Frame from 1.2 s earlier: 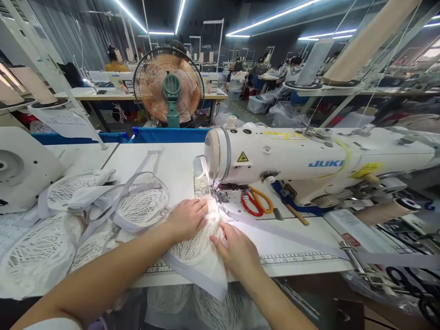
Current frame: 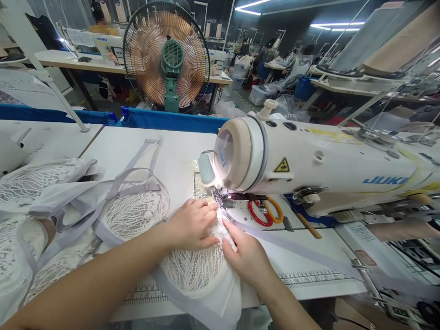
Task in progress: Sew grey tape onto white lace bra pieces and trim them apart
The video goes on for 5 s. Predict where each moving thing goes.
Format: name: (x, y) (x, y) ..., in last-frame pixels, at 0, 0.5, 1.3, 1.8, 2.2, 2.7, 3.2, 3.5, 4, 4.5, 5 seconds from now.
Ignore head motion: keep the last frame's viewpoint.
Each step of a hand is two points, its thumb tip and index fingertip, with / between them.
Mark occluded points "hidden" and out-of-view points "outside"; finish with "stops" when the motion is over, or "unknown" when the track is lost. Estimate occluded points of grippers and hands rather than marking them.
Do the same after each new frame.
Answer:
wooden-handled awl: (308, 226) (308, 226) (308, 226) (308, 226) (308, 226) (298, 222) (329, 247) hidden hidden hidden hidden
left hand: (216, 242)/(214, 220) (217, 238)/(222, 214) (221, 230)/(220, 209) (222, 224)/(218, 206) (221, 223)/(219, 205) (216, 222)/(219, 207) (219, 227)/(218, 210) (218, 228)/(215, 211) (218, 227)/(216, 212) (217, 226)/(215, 210) (215, 224)/(211, 212)
right hand: (227, 239)/(222, 221) (229, 241)/(219, 218) (232, 239)/(219, 214) (231, 234)/(220, 213) (230, 233)/(220, 210) (290, 216)/(286, 215) (308, 240)/(301, 232) (234, 239)/(227, 231) (231, 230)/(226, 220) (233, 233)/(226, 225) (238, 242)/(229, 236)

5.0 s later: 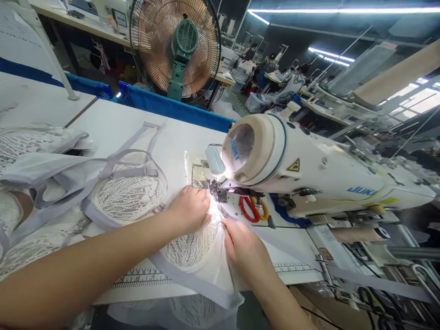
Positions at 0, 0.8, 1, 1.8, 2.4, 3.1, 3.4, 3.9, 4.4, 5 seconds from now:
white lace bra with grey trim: (168, 231) (177, 209) (178, 206) (168, 202) (191, 196) (187, 193) (188, 191) (186, 185) (186, 181) (189, 180)
white lace bra with grey trim: (41, 249) (41, 249) (41, 249) (41, 249) (105, 252) (112, 199) stops
wooden-handled awl: hidden hidden hidden (301, 268) (235, 262) (232, 260) (233, 252) (240, 248) (234, 240) (227, 231)
left hand: (210, 215)/(206, 203) (170, 218)/(185, 199) (169, 217)/(185, 198) (119, 200)/(141, 188) (173, 152)/(182, 157) (203, 230)/(213, 206) (201, 218)/(210, 196) (190, 223)/(199, 197) (189, 213)/(195, 187) (189, 203)/(195, 178)
right hand: (230, 232)/(221, 226) (232, 240)/(219, 234) (234, 241)/(221, 235) (264, 250)/(250, 237) (226, 241)/(215, 235) (224, 242)/(214, 234) (224, 237)/(215, 228) (233, 235)/(216, 220) (230, 229)/(217, 223) (227, 227)/(212, 212)

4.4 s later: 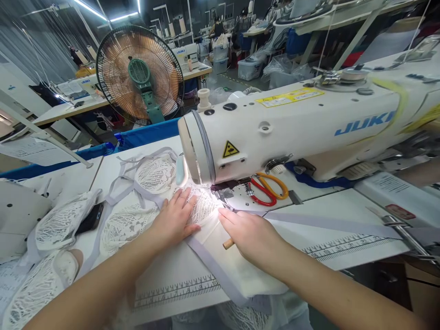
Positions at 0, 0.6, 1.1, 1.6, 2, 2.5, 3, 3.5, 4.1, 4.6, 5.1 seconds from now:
white lace bra with grey trim: (182, 197) (184, 194) (185, 193) (186, 189) (183, 191) (184, 188) (178, 182) (178, 183) (172, 180) stops
wooden-handled awl: (231, 242) (223, 235) (221, 233) (242, 250) (279, 283) (267, 268) (259, 258) (254, 255) (236, 232) stops
left hand: (196, 225)/(195, 198) (193, 215)/(192, 189) (193, 211)/(191, 188) (191, 198)/(192, 182) (245, 285)/(240, 244) (230, 279)/(233, 242) (207, 247)/(222, 233) (223, 267)/(231, 240) (202, 232)/(217, 222) (211, 235)/(220, 218) (207, 223)/(217, 212)
right hand: (239, 228)/(226, 226) (236, 227)/(219, 216) (237, 227)/(217, 211) (263, 245)/(233, 229) (288, 267)/(247, 250) (273, 256)/(241, 241) (269, 248)/(238, 235) (260, 246)/(233, 231) (246, 233)/(222, 212) (245, 232)/(222, 209) (247, 232)/(223, 207)

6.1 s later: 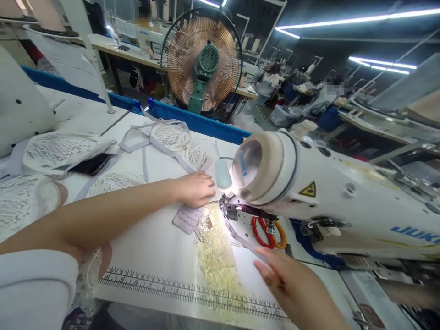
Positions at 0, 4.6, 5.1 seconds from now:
white lace bra with grey trim: (187, 158) outside outside
red and yellow scissors: (267, 231) outside outside
left hand: (209, 202)/(213, 197) outside outside
right hand: (259, 260)/(251, 248) outside unknown

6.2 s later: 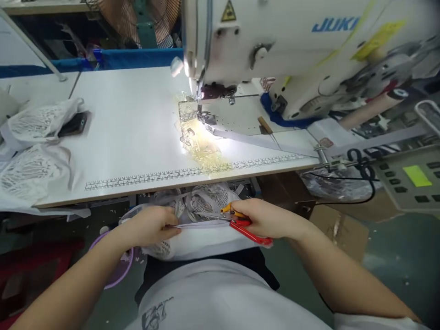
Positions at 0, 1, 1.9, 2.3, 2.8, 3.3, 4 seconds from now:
white lace bra with grey trim: (203, 238) (226, 222) (232, 221) (231, 220) (231, 220) (230, 220) (236, 229)
red and yellow scissors: (240, 222) (254, 211) (258, 227) (256, 229) (255, 228) (253, 225) (253, 210)
left hand: (178, 229)/(169, 236) (219, 212)/(219, 214) (232, 202)/(221, 204) (233, 203)/(221, 205) (234, 202)/(222, 205) (232, 203)/(220, 205) (227, 220)/(226, 222)
right hand: (243, 223)/(245, 223) (241, 214)/(248, 208) (249, 235)/(263, 230) (246, 238)/(260, 233) (245, 238)/(258, 232) (243, 234)/(256, 230) (241, 216)/(246, 209)

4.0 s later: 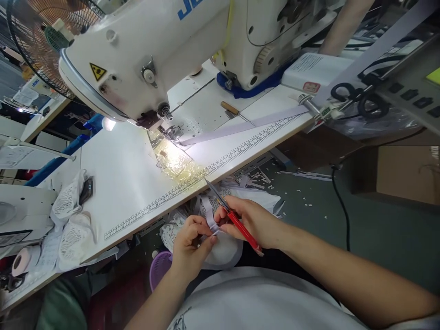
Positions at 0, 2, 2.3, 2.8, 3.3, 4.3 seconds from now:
white lace bra with grey trim: (221, 246) (212, 238) (207, 255) (199, 254) (191, 271) (185, 292)
red and yellow scissors: (234, 218) (243, 217) (215, 242) (227, 239) (230, 242) (227, 249)
left hand: (214, 236)/(213, 239) (200, 247)/(200, 247) (195, 250)/(199, 251) (170, 255)/(175, 255) (164, 253)/(167, 257) (162, 265)/(150, 273)
right hand: (224, 229)/(225, 220) (230, 223)/(232, 219) (215, 241)/(209, 244) (229, 238)/(222, 244) (218, 248)/(227, 250) (219, 271)/(227, 255)

